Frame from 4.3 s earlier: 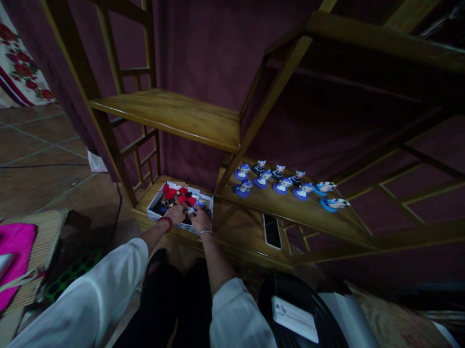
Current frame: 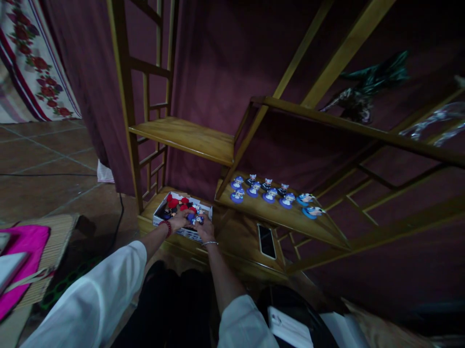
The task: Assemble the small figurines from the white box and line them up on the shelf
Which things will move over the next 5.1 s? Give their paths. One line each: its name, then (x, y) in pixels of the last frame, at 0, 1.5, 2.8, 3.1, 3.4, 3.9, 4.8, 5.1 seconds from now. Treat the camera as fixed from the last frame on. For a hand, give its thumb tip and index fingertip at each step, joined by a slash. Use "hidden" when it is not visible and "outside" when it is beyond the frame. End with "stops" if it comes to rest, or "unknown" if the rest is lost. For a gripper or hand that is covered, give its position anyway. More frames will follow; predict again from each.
small blue and white figurine with round purple base: (195, 218) (186, 286) (175, 334) (176, 329) (174, 332) (169, 333) (164, 329) (164, 326)
right hand: (198, 223)/(197, 217) (190, 288)/(196, 270) (181, 335)/(189, 305) (178, 336)/(186, 309) (174, 337)/(180, 311) (169, 341)/(176, 315) (164, 338)/(173, 308) (164, 335)/(171, 307)

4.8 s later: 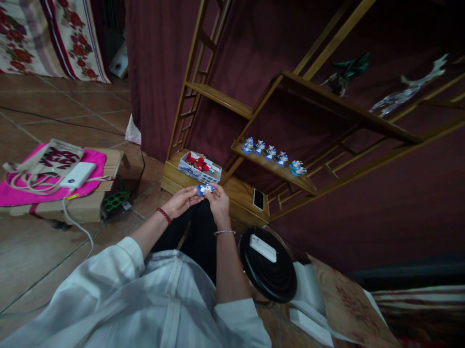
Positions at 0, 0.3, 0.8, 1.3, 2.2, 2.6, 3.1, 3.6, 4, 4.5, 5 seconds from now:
small blue and white figurine with round purple base: (205, 190) (204, 191) (204, 192) (203, 193) (206, 191) (207, 191) (207, 192) (205, 192) (207, 191) (213, 188) (217, 191)
left hand: (198, 191)/(201, 189) (197, 190)/(200, 191) (198, 192)/(200, 192) (198, 194)/(202, 192) (201, 196)/(201, 188) (203, 198)/(202, 187) (202, 196)/(203, 190) (201, 195)/(205, 194) (204, 195)/(208, 190) (209, 192)/(211, 187) (213, 195)/(215, 192)
right hand: (206, 191)/(209, 184) (205, 192)/(208, 185) (205, 193)/(206, 186) (204, 194)/(203, 187) (206, 192)/(207, 189) (206, 193)/(208, 189) (207, 194)/(206, 188) (207, 193)/(205, 185) (209, 194)/(208, 181) (215, 191)/(216, 180) (218, 193)/(216, 186)

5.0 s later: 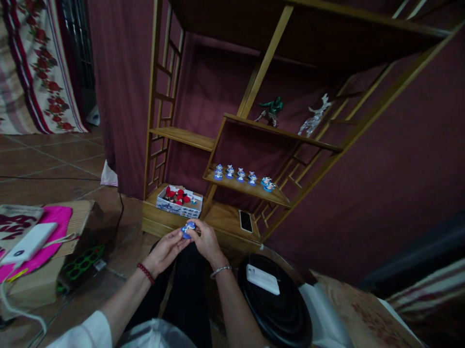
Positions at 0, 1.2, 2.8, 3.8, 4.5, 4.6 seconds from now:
small blue and white figurine with round purple base: (188, 229) (212, 212) (236, 183) (234, 177) stops
left hand: (185, 234)/(187, 230) (210, 217)/(210, 213) (232, 190)/(233, 183) stops
right hand: (189, 230)/(186, 224) (210, 218)/(210, 209) (234, 186)/(235, 181) (232, 183)/(234, 176) stops

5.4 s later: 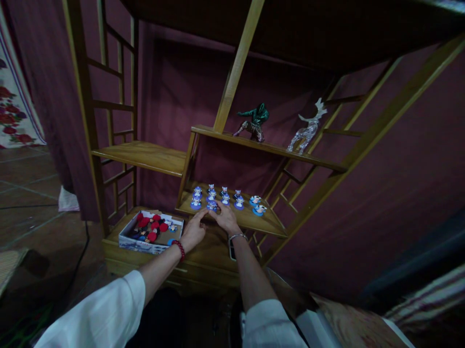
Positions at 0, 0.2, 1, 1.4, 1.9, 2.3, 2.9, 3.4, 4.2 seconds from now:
left hand: (203, 227)/(210, 210) (203, 227)/(210, 211) (202, 227)/(209, 210) (201, 228)/(210, 210) (202, 230)/(210, 210) (200, 238)/(209, 211) (201, 241)/(209, 212) (199, 242)/(210, 213) (188, 248)/(193, 226)
right hand: (210, 211)/(212, 202) (210, 211)/(211, 202) (210, 211)/(212, 202) (211, 211)/(213, 201) (211, 211)/(213, 201) (212, 207)/(212, 200) (212, 207)/(213, 202) (214, 212)/(218, 202) (191, 231)/(190, 228)

